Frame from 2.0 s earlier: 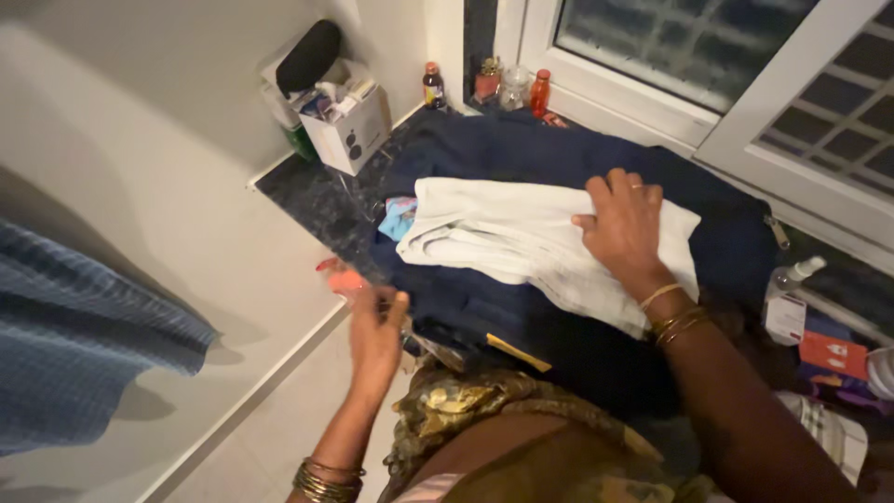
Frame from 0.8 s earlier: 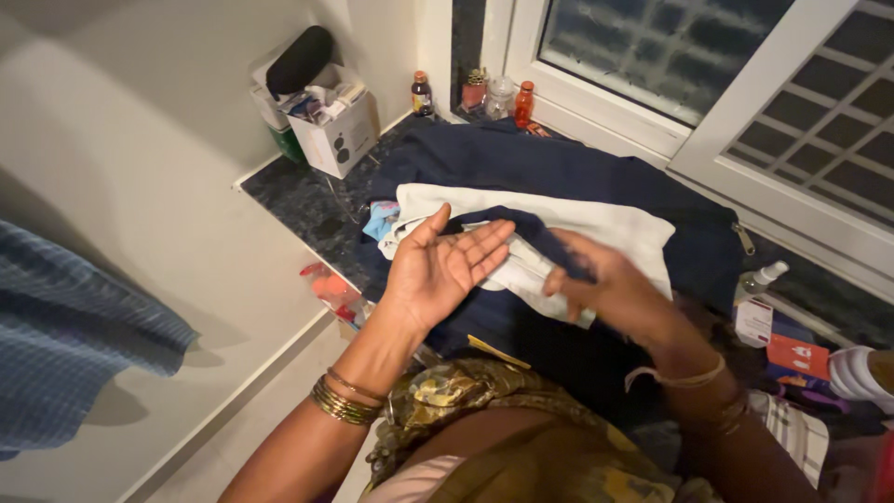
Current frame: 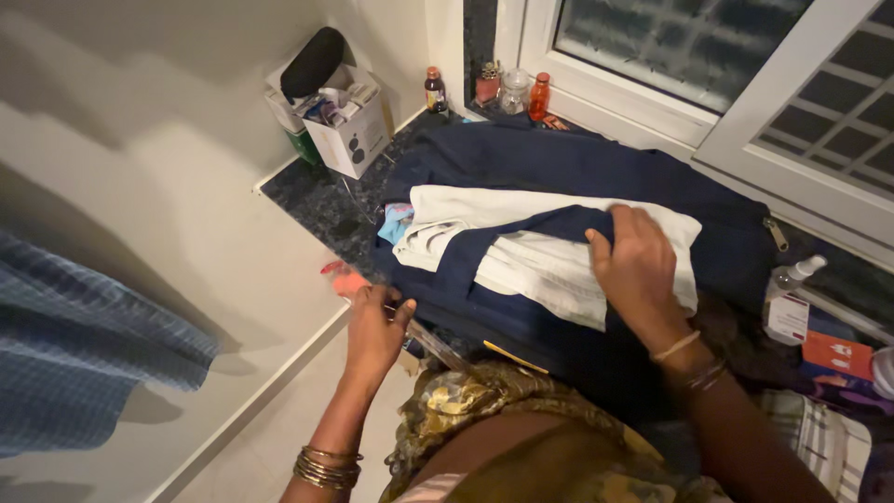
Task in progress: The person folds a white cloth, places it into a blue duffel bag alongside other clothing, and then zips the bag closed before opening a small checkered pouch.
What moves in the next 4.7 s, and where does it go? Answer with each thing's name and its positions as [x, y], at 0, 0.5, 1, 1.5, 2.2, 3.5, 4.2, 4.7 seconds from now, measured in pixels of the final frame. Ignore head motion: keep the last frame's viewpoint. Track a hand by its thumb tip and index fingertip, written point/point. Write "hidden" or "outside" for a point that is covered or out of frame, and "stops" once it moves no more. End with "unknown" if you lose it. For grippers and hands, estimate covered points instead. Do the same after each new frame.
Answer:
navy blue duffel bag: [570, 265] [563, 258] [563, 258] [563, 258] [569, 262] [558, 263] [555, 256] [553, 255]
left hand: [411, 306]/[395, 300] [403, 317]/[381, 291] [371, 285]/[384, 281] [374, 283]/[387, 281] [381, 281]/[392, 277] [384, 280]/[387, 279] [374, 291]/[370, 296] [371, 286]/[365, 285]
right hand: [587, 231]/[608, 210] [525, 256]/[528, 246] [523, 255]/[523, 242] [523, 255]/[523, 242] [491, 305]/[481, 262] [489, 301]/[485, 265] stops

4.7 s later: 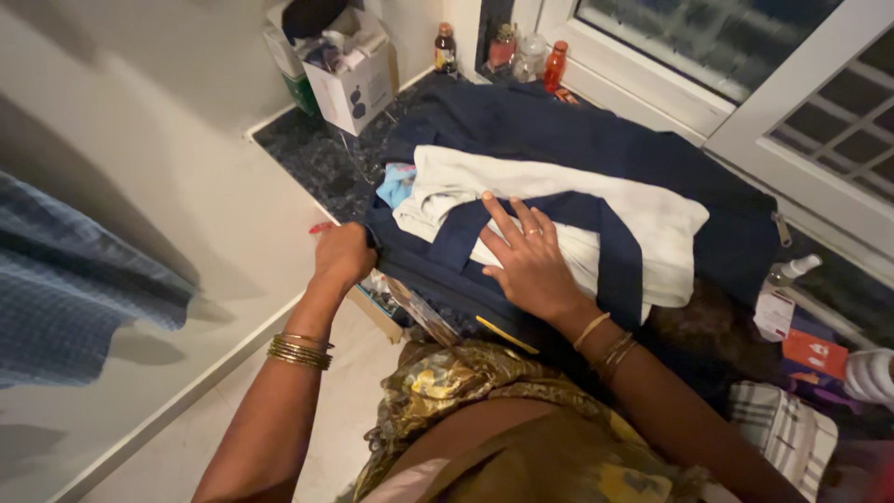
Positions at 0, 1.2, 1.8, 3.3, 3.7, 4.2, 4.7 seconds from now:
left hand: [366, 253]/[359, 251] [376, 243]/[381, 239] [391, 260]/[405, 248] [399, 261]/[392, 257] [389, 269]/[383, 259] [394, 277]/[384, 261] [397, 283]/[387, 269]
right hand: [486, 274]/[486, 237] [492, 268]/[488, 230] [498, 244]/[497, 220] [405, 263]/[408, 255] [396, 266]/[402, 261] [410, 266]/[405, 266] [540, 329]/[539, 330]

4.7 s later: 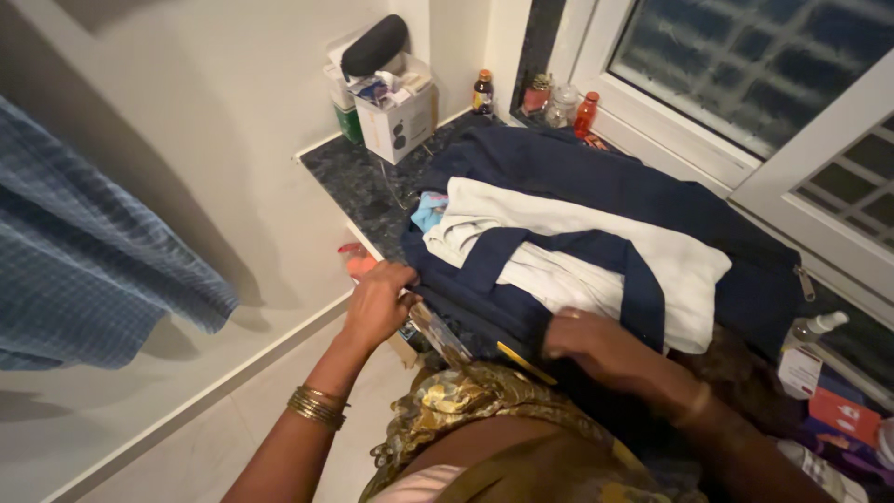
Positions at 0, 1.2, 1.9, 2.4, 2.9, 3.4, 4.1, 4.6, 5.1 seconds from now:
left hand: [419, 299]/[411, 285] [506, 297]/[519, 293] [509, 273]/[518, 271] [496, 288]/[503, 287] [526, 294]/[526, 291] [526, 299]/[532, 296] [499, 333]/[472, 345] [558, 258]/[556, 253] [575, 241]/[586, 202]
right hand: [557, 353]/[555, 354] [546, 385]/[533, 362] [571, 386]/[569, 358] [640, 321]/[629, 295] [620, 333]/[623, 308] [682, 358]/[652, 343] [708, 258]/[744, 233] [680, 251]/[716, 214] [674, 238]/[693, 189]

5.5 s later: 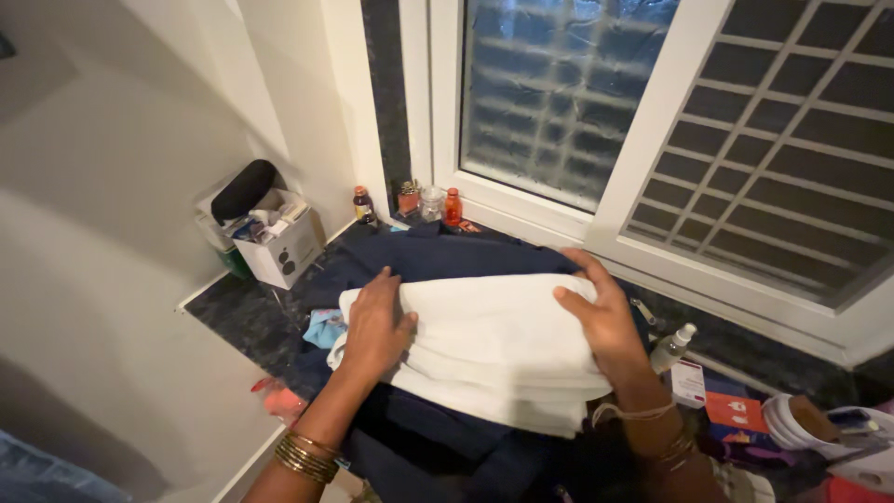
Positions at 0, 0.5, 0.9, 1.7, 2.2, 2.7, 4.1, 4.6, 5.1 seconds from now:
white cloth: [475, 342] [476, 352] [481, 346] [488, 338] [506, 337] stops
left hand: [413, 318]/[399, 279] [378, 312]/[345, 298] [383, 300]/[353, 301] [403, 284]/[379, 273] [401, 283]/[379, 276] [468, 282]/[465, 239] [427, 297]/[403, 268] stops
right hand: [555, 291]/[560, 254] [564, 324]/[578, 287] [571, 327]/[584, 277] [571, 280]/[604, 238] [518, 320]/[545, 274] [594, 333]/[643, 307] [508, 334]/[519, 283] [574, 325]/[617, 281] [549, 336]/[567, 287]

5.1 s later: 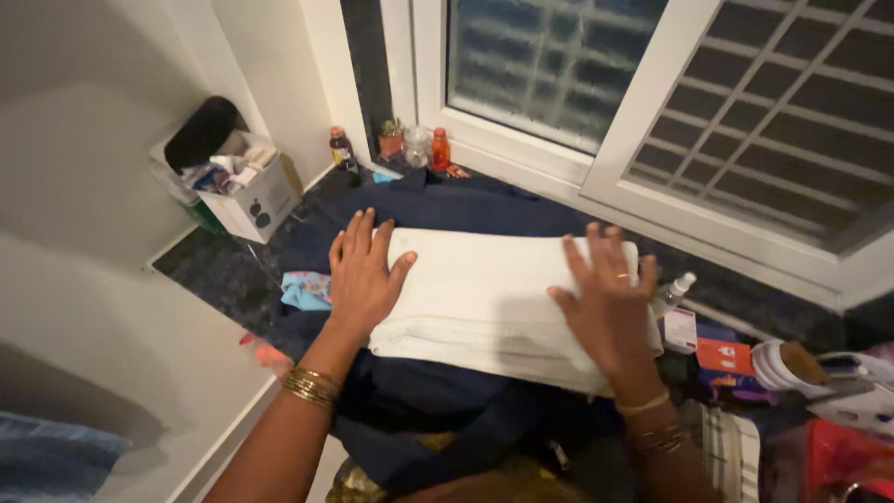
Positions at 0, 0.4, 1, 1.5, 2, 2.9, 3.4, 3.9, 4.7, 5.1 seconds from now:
white cloth: [503, 305] [503, 305] [503, 305] [503, 305] [503, 305] [503, 305] [497, 307] [486, 347] [487, 341] [490, 336]
left hand: [413, 254]/[387, 222] [413, 252]/[387, 219] [502, 272]/[492, 228] [434, 250]/[417, 222] [416, 243]/[397, 223] [405, 246]/[392, 226] [397, 288]/[380, 266] [384, 348]/[369, 337] [358, 348]/[329, 346] [375, 439]/[366, 409]
right hand: [545, 292]/[566, 239] [561, 282]/[594, 235] [563, 285]/[597, 237] [564, 284]/[598, 237] [484, 292]/[495, 237] [570, 280]/[592, 235] [596, 278]/[604, 227] [574, 364]/[580, 359] [490, 357]/[464, 308] [486, 353]/[470, 302]

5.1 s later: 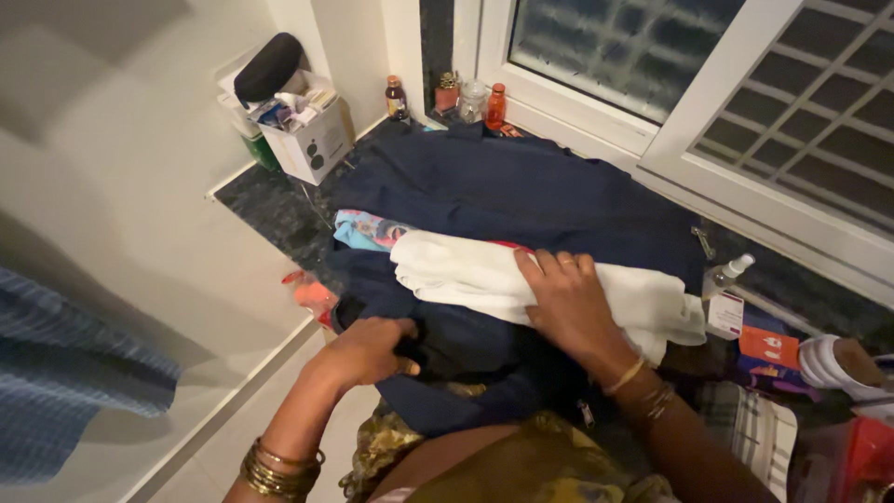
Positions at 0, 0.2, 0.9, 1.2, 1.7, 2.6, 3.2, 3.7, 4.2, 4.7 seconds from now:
white cloth: [538, 291] [539, 282] [508, 226] [475, 248] [510, 258] [510, 243] [598, 184] [468, 305] [443, 346] [466, 318]
left hand: [414, 370]/[406, 343] [404, 382]/[414, 313] [425, 420]/[424, 393] [480, 319]/[477, 320] [470, 253]/[486, 259] [402, 438]/[412, 386] [488, 258]/[483, 236] [474, 192]/[463, 155] [361, 321]/[360, 302] [385, 395]/[402, 354]
right hand: [531, 307]/[523, 254] [531, 286]/[526, 245] [555, 237]/[557, 212] [547, 261]/[537, 230] [498, 255]/[513, 217] [531, 252]/[541, 212] [658, 245]/[658, 185] [508, 312]/[494, 279] [463, 337]/[448, 325] [479, 296]/[471, 290]

